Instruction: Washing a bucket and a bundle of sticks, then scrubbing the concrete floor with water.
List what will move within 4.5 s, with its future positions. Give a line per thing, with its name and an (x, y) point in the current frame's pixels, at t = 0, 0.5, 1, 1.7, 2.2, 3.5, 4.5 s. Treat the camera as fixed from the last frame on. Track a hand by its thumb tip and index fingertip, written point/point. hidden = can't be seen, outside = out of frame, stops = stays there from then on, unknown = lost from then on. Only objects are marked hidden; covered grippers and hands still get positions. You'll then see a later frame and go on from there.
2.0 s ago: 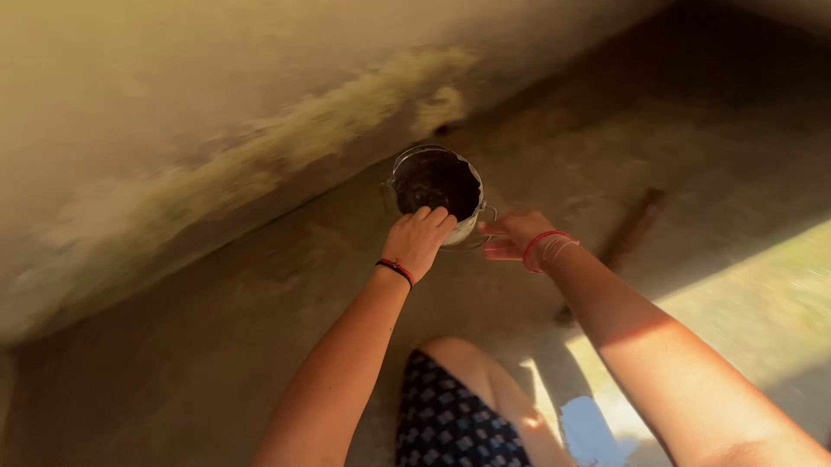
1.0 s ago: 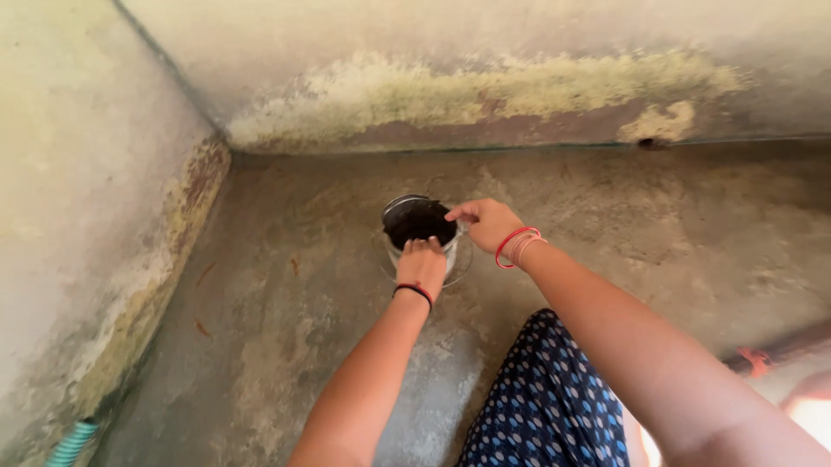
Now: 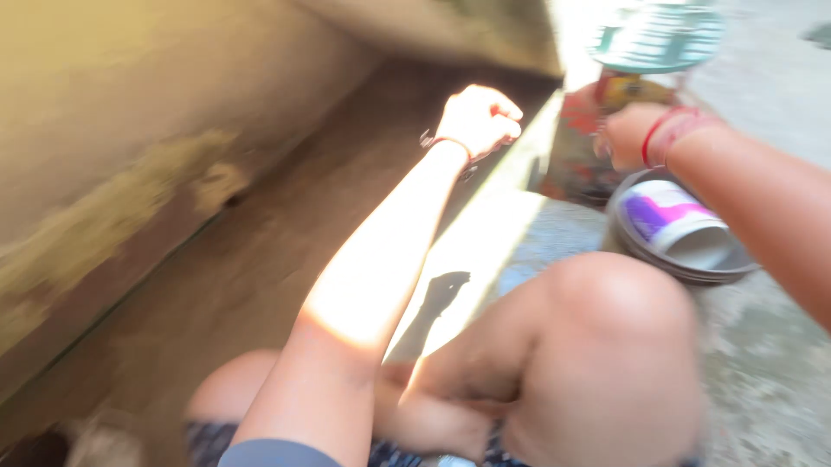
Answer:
white plastic paint tub with pink and purple label: (675, 226) (671, 213) (669, 223) (691, 226) (687, 223) (699, 227) (664, 129)
left hand: (510, 134)/(510, 127) (652, 147)/(665, 151) (651, 240)/(649, 240) (680, 238)/(682, 232) (685, 245)/(681, 237) (690, 220)/(682, 202) (643, 125)/(653, 119)
right hand: (622, 159)/(603, 158) (703, 244)/(677, 189) (697, 244)/(680, 205) (727, 247)/(716, 215) (724, 241)/(707, 210) (716, 207)/(714, 187) (668, 153)/(694, 138)

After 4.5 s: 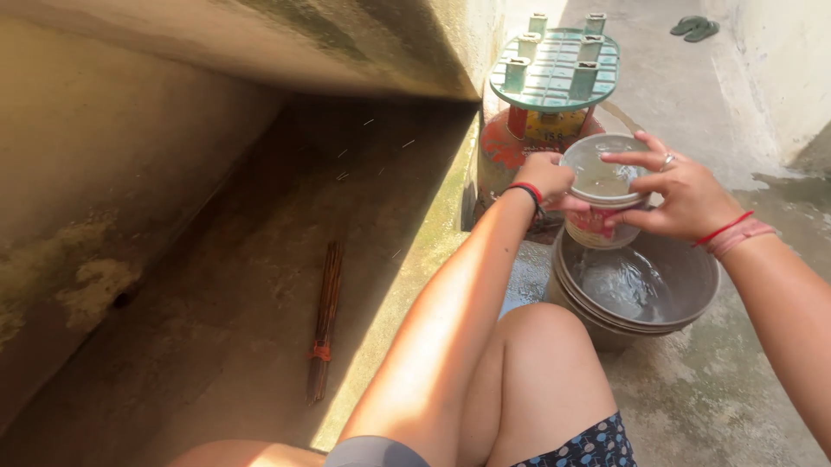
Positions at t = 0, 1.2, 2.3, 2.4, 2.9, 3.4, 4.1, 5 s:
white plastic paint tub with pink and purple label: (605, 188) (383, 284) (383, 288) (387, 275) (373, 269) (357, 243) (423, 232) (608, 252)
left hand: (574, 177)/(582, 166) (376, 314)/(372, 297) (370, 299)/(341, 263) (384, 295)/(358, 264) (389, 306)/(334, 259) (347, 231)/(357, 239) (418, 257)/(420, 225) (589, 255)/(584, 255)
right hand: (618, 222)/(646, 203) (382, 315)/(385, 300) (380, 305)/(396, 268) (390, 277)/(398, 262) (374, 294)/(393, 236) (435, 231)/(404, 233) (413, 227)/(430, 189) (590, 254)/(613, 207)

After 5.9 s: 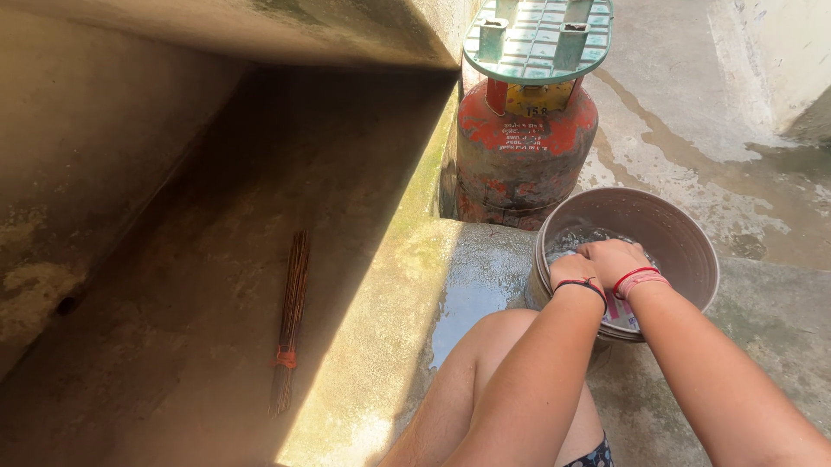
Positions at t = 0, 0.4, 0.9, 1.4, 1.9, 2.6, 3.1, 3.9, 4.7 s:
white plastic paint tub with pink and purple label: (605, 285) (605, 292) (608, 294) (609, 295) (609, 293) (606, 294) (599, 271) (426, 194) (327, 289)
left hand: (587, 282)/(579, 270) (587, 281)/(575, 263) (593, 290)/(582, 270) (593, 285)/(580, 258) (591, 278)/(576, 240) (589, 275)/(573, 243) (593, 266)/(595, 246) (398, 222)/(406, 186) (273, 289)/(300, 292)
right hand: (581, 268)/(583, 264) (585, 282)/(571, 245) (578, 272)/(570, 251) (585, 271)/(573, 246) (581, 262)/(576, 245) (577, 271)/(569, 251) (597, 262)/(600, 254) (419, 213)/(428, 196) (324, 245)/(324, 247)

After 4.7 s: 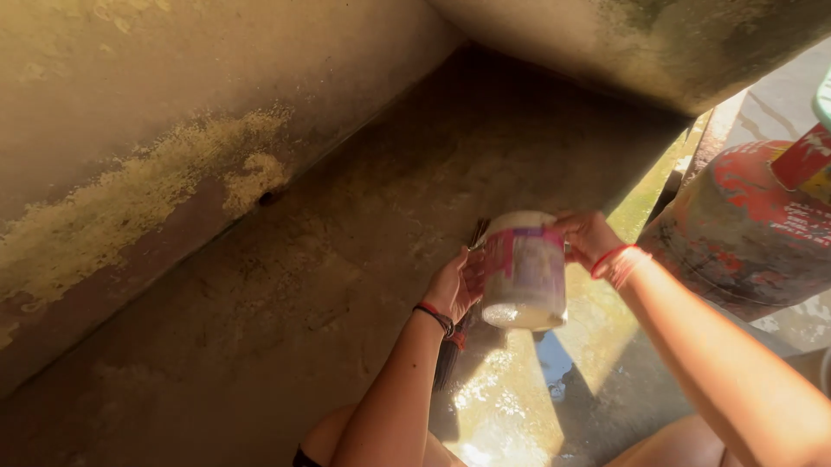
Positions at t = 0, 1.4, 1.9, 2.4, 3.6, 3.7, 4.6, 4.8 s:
white plastic paint tub with pink and purple label: (523, 270) (503, 272) (510, 278) (519, 282) (622, 266) (677, 265) outside outside
left hand: (466, 250)/(485, 262) (470, 269)/(475, 272) (463, 273)/(471, 276) (476, 260)/(463, 260) (510, 232)/(523, 245) (550, 221)/(569, 244) (799, 263)/(777, 255) (696, 249)/(684, 250)
right hand: (547, 228)/(539, 230) (539, 243)/(526, 262) (552, 242)/(532, 261) (552, 247)/(532, 263) (651, 224)/(629, 235) (702, 218)/(684, 236) outside (778, 250)/(754, 241)

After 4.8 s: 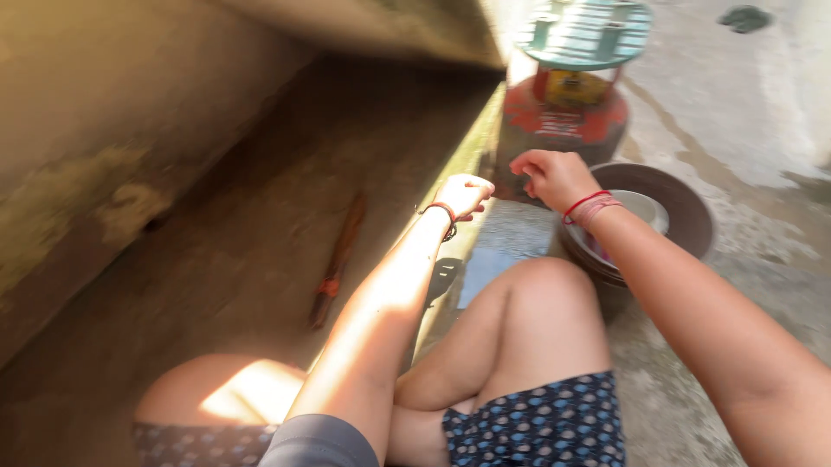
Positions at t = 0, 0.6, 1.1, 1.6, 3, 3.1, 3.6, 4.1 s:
stick broom tied with red string: (339, 259) (373, 245) (394, 225) (353, 213) (305, 243) (337, 222) (389, 182) (335, 200)
left hand: (492, 186)/(490, 191) (373, 328)/(349, 296) (392, 292)/(384, 277) (374, 272)/(366, 258) (336, 302)/(335, 293) (342, 290)/(336, 279) (336, 254)/(309, 244) (340, 276)/(311, 256)
right hand: (526, 169)/(514, 168) (382, 291)/(383, 272) (401, 250)/(425, 236) (374, 255)/(372, 258) (348, 257)/(346, 266) (378, 243)/(373, 252) (422, 221)/(427, 200) (386, 243)/(385, 223)

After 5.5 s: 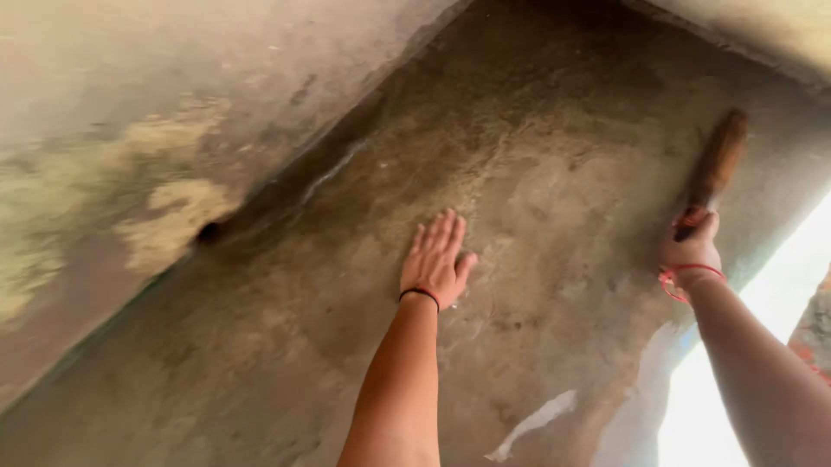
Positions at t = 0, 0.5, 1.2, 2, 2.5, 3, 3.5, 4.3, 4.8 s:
stick broom tied with red string: (712, 173) (533, 147) (628, 143) (584, 84) (614, 48) (531, 69) (522, 71) (565, 123) (474, 172)
left hand: (477, 259)/(467, 218) (480, 221)/(458, 188) (479, 218)/(458, 183) (499, 202)/(464, 193) (505, 198)/(474, 187) (507, 201)/(480, 191) (502, 199)/(475, 189) (498, 186)/(480, 174) (489, 216)/(486, 207)
right hand: (666, 228)/(689, 204) (593, 228)/(576, 169) (595, 223)/(620, 170) (601, 173)/(597, 149) (611, 117)/(635, 72) (586, 126)/(558, 76) (570, 149)/(544, 93) (584, 191)/(593, 131) (531, 247)/(507, 192)

